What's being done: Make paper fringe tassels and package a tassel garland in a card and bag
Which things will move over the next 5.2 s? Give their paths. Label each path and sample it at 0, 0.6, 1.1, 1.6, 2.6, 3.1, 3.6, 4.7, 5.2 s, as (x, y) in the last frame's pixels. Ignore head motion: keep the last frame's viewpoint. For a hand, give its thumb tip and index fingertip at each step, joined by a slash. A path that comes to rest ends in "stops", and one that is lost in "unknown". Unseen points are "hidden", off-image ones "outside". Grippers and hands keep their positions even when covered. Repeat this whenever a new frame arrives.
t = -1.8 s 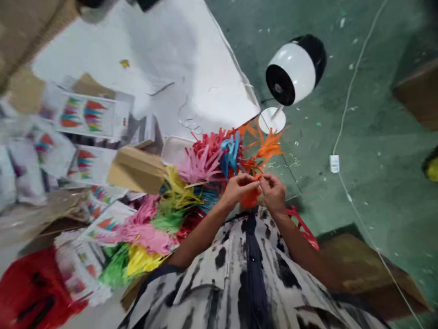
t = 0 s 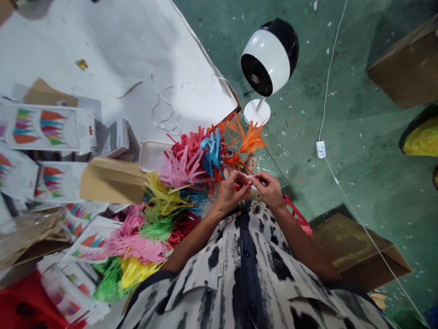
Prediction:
orange paper tassel: (241, 189) (238, 192) (233, 194) (233, 195) (226, 203) (222, 207) (222, 208) (228, 207) (229, 206)
blue paper tassel: (213, 151) (213, 151) (213, 151) (213, 151) (227, 187) (227, 188) (227, 188) (234, 191) (232, 193)
thin white garland string: (250, 177) (249, 171) (245, 172) (248, 175) (233, 185) (233, 182) (232, 182) (239, 176) (240, 179)
left hand: (253, 186)/(245, 182) (230, 170)/(227, 178) (219, 173)/(224, 172) (226, 170)/(231, 172) (226, 171)/(226, 166) (226, 171)/(226, 171) (227, 173)/(227, 174) (235, 176)/(237, 172) (235, 177)/(236, 179)
right hand: (250, 177)/(251, 181) (253, 170)/(254, 173) (245, 172)/(247, 175) (250, 174)/(251, 177) (235, 185)/(237, 187) (237, 183)/(239, 186) (235, 183)/(238, 186) (240, 178)/(243, 180) (238, 182)/(240, 173)

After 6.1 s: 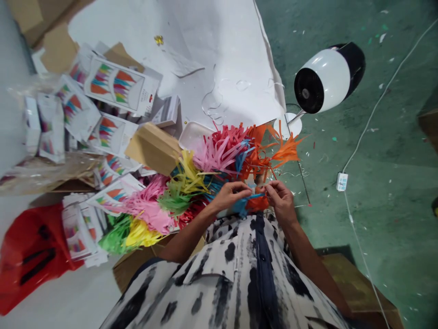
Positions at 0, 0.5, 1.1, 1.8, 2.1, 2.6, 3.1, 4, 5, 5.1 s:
red paper tassel: (226, 146) (226, 146) (224, 145) (236, 171) (244, 189) (246, 191) (244, 189) (246, 192) stops
thin white garland string: (261, 189) (260, 184) (261, 183) (262, 182) (250, 185) (249, 184) (251, 184) (250, 183) (254, 180) (256, 181)
left hand: (251, 192)/(252, 192) (225, 166)/(221, 159) (222, 164)/(233, 154) unknown
right hand: (267, 185)/(267, 187) (261, 187)/(261, 190) (261, 186)/(261, 188) (263, 187)/(262, 188) (252, 190)/(251, 192) (250, 186)/(251, 191) (251, 186)/(252, 190) (252, 188)/(252, 189) (259, 185)/(256, 185) (258, 184)/(256, 185)

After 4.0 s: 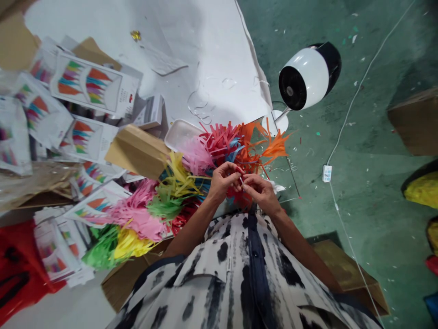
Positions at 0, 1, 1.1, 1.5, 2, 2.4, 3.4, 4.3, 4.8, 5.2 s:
red paper tassel: (238, 191) (239, 192) (239, 192) (240, 193) (238, 196) (239, 197) (230, 184) hidden hidden hidden
light pink paper tassel: (196, 156) (196, 156) (196, 156) (196, 156) (196, 156) (196, 156) (194, 157) (229, 190) stops
thin white garland string: (242, 181) (245, 178) (247, 179) (248, 179) (247, 183) (246, 184) (250, 186) (243, 181) (243, 181) (243, 177)
left hand: (243, 173)/(239, 171) (248, 179)/(241, 177) (248, 180)/(242, 178) (246, 180)/(246, 181) (249, 183)/(244, 180) (250, 188)/(244, 183) (214, 171)/(220, 172) (246, 185)/(244, 181) (245, 185)/(244, 180) (238, 177)/(238, 184)

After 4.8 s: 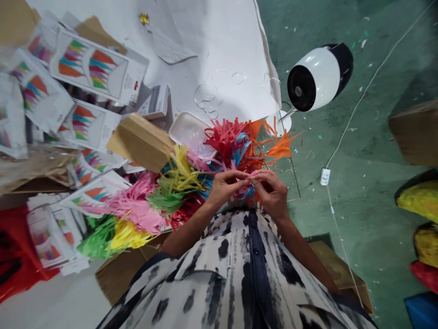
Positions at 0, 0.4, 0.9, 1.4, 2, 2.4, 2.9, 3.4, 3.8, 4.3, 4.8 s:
light pink paper tassel: (243, 186) (243, 187) (243, 191) (245, 194) (242, 195) (222, 191) (206, 214) (199, 223) (204, 221) (205, 225) (184, 231)
yellow paper tassel: (183, 167) (183, 167) (183, 167) (183, 167) (183, 167) (183, 167) (183, 167) (183, 167) (183, 167) (180, 166) (192, 188)
thin white garland string: (250, 179) (249, 174) (249, 180) (251, 183) (249, 185) (247, 193) (236, 203) (240, 197) (240, 193) (239, 195) (214, 195)
left hand: (251, 182)/(249, 178) (244, 175)/(244, 181) (249, 182)/(246, 180) (248, 184)/(249, 184) (248, 186)/(249, 186) (246, 194)/(248, 191) (235, 210)/(235, 207) (204, 192)/(206, 192) (200, 184)/(202, 186) (200, 182)/(202, 183) (194, 180)/(196, 180)
right hand: (253, 180)/(251, 179) (250, 178)/(249, 180) (247, 182)/(252, 177) (247, 185)/(254, 179) (248, 189)/(253, 183) (242, 198)/(244, 197) (237, 204)/(239, 203) (240, 196)/(244, 197) (238, 194)/(243, 195) (238, 196)/(243, 197) (210, 199)/(214, 198)

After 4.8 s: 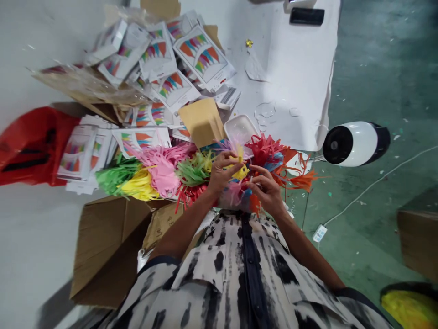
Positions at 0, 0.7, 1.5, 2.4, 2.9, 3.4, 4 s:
yellow paper tassel: (240, 169) (241, 189) (240, 190) (247, 185) (250, 186) (250, 191) (252, 198)
left hand: (243, 164)/(240, 166) (244, 178)/(244, 180) (242, 176)/(242, 179) unknown
right hand: (248, 184)/(248, 187) (246, 187)/(248, 191) (249, 186)/(251, 190) (250, 185)/(254, 192) (253, 185)/(255, 191) (255, 185)/(257, 190) (259, 186)/(259, 191)

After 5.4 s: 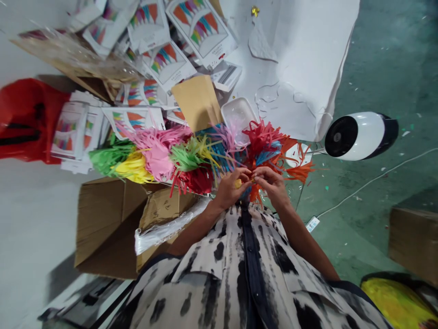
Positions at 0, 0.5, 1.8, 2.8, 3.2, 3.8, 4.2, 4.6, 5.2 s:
light green paper tassel: (188, 154) (188, 154) (244, 188) (251, 190) (250, 191) (249, 189) (255, 183) (256, 183) hidden
thin white garland string: (251, 177) (265, 176) (252, 176) (254, 178) (256, 180) (256, 176) (260, 178) stops
left hand: (252, 183)/(249, 173) (247, 188)/(244, 193) (256, 165)/(257, 166) (254, 169)/(252, 167) (259, 174)/(253, 172) (259, 180)/(253, 176) (260, 183)/(253, 178) (259, 183)/(258, 172) (261, 181)/(261, 173)
right hand: (254, 178)/(254, 178) (269, 172)/(271, 173) (253, 179)/(252, 180) (255, 181)/(255, 180) (253, 182)/(252, 183) (256, 180)/(259, 176) (258, 181)/(263, 175) (259, 182)/(258, 181) (257, 182)/(257, 184)

